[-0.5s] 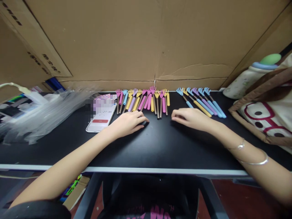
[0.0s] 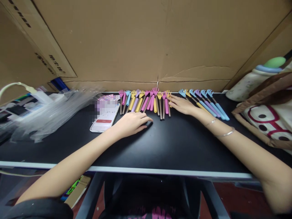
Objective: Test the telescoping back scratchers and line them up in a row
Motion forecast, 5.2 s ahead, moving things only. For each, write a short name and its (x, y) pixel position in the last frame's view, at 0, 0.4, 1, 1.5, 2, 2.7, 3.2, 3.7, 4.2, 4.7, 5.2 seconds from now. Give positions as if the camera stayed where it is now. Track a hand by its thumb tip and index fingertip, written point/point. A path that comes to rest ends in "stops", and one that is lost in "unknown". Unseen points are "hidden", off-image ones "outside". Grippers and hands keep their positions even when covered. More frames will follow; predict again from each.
yellow-claw back scratcher with metal shaft: (169, 104) (174, 105) (178, 118) (188, 143) (167, 135) (147, 129) (145, 128) (143, 120) (143, 116) (143, 117) (144, 118)
yellow back scratcher handle: (171, 101) (176, 102) (180, 113) (189, 135) (172, 132) (185, 132) (188, 126) (186, 116) (182, 113) (184, 114) (184, 116)
left hand: (146, 125)/(150, 121) (146, 126)/(149, 123) (146, 126)/(149, 123) (146, 126)/(150, 123) (149, 123)/(150, 123) (131, 128)/(134, 124) (148, 129)/(147, 126) (148, 120)/(148, 119) (148, 116)/(150, 114) (149, 118)/(151, 115) (149, 119)/(151, 117)
right hand: (169, 102)/(165, 97) (173, 105)/(171, 100) (177, 117)/(173, 110) (186, 142)/(178, 129) (177, 138)/(163, 140) (175, 129)/(172, 128) (184, 127)/(184, 123) (182, 116)/(181, 114) (180, 115)/(176, 112) (181, 115)/(176, 112) (178, 117)/(177, 115)

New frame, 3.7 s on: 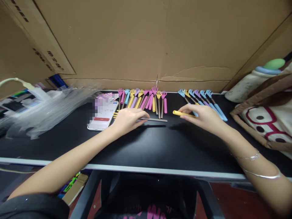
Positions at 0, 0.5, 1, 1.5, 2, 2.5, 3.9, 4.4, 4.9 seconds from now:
yellow back scratcher handle: (184, 115) (180, 112) (181, 113) (181, 115) (181, 121) (180, 123) stops
left hand: (146, 119)/(146, 118) (146, 115)/(148, 112) (147, 116)/(149, 114) (147, 118)/(149, 116) stops
right hand: (180, 115)/(179, 113) (178, 114)/(175, 111) (179, 115)/(175, 112) (176, 116)/(176, 114) (176, 120)/(177, 119) (174, 123)/(175, 121) stops

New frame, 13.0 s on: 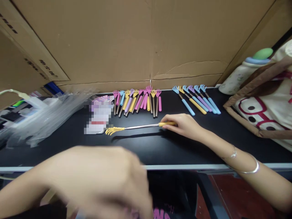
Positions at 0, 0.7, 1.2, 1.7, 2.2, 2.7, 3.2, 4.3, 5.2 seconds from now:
yellow-claw back scratcher with metal shaft: (134, 128) (137, 122) (137, 120) (137, 124) (137, 123) (138, 119) (138, 121) (137, 121) (138, 119)
right hand: (162, 126)/(162, 125) (164, 123)/(163, 121) (163, 122)/(161, 120) (165, 125)/(165, 134) (163, 122)/(162, 119) (164, 121)/(162, 118) (162, 121)/(162, 122) (163, 122)/(161, 119) (164, 119)/(164, 118)

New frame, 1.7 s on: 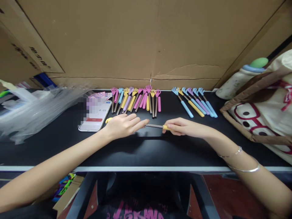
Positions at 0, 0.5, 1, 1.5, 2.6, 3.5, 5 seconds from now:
yellow back scratcher handle: (173, 128) (171, 122) (171, 119) (170, 122) (170, 120) (170, 119) (171, 118)
left hand: (142, 123)/(147, 120) (148, 122)/(149, 129) (145, 120)/(147, 116) (145, 122)/(147, 118) (145, 123)/(148, 117) (142, 119)/(142, 116) (141, 121)/(136, 125)
right hand: (165, 126)/(164, 134) (163, 123)/(161, 120) (163, 122)/(161, 119) (161, 122)/(161, 123) (162, 123)/(160, 120) (164, 119)/(164, 119) (164, 118)/(170, 120)

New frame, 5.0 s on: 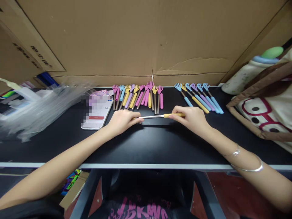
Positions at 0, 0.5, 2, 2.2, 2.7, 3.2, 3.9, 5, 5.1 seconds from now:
yellow-claw back scratcher with metal shaft: (139, 118) (138, 116) (137, 117) (137, 117) (137, 116) (137, 117) (133, 110) (136, 117) (137, 118)
yellow back scratcher handle: (174, 115) (173, 113) (172, 116) (172, 116) (171, 117) (171, 120) (166, 113) (168, 119) (169, 119)
left hand: (143, 119)/(138, 122) (142, 116)/(138, 121) (144, 118)/(135, 119) (144, 117)/(136, 121) (144, 117)/(138, 116) (145, 118)/(138, 117) (137, 111)/(134, 111) (142, 119)/(140, 117) (142, 119)/(141, 118)
right hand: (167, 115)/(173, 117) (168, 114)/(173, 114) (167, 117)/(171, 118) (167, 117)/(172, 116) (166, 118)/(170, 121) (166, 119)/(170, 125) (171, 113)/(173, 116) (170, 115)/(170, 124) (170, 115)/(170, 124)

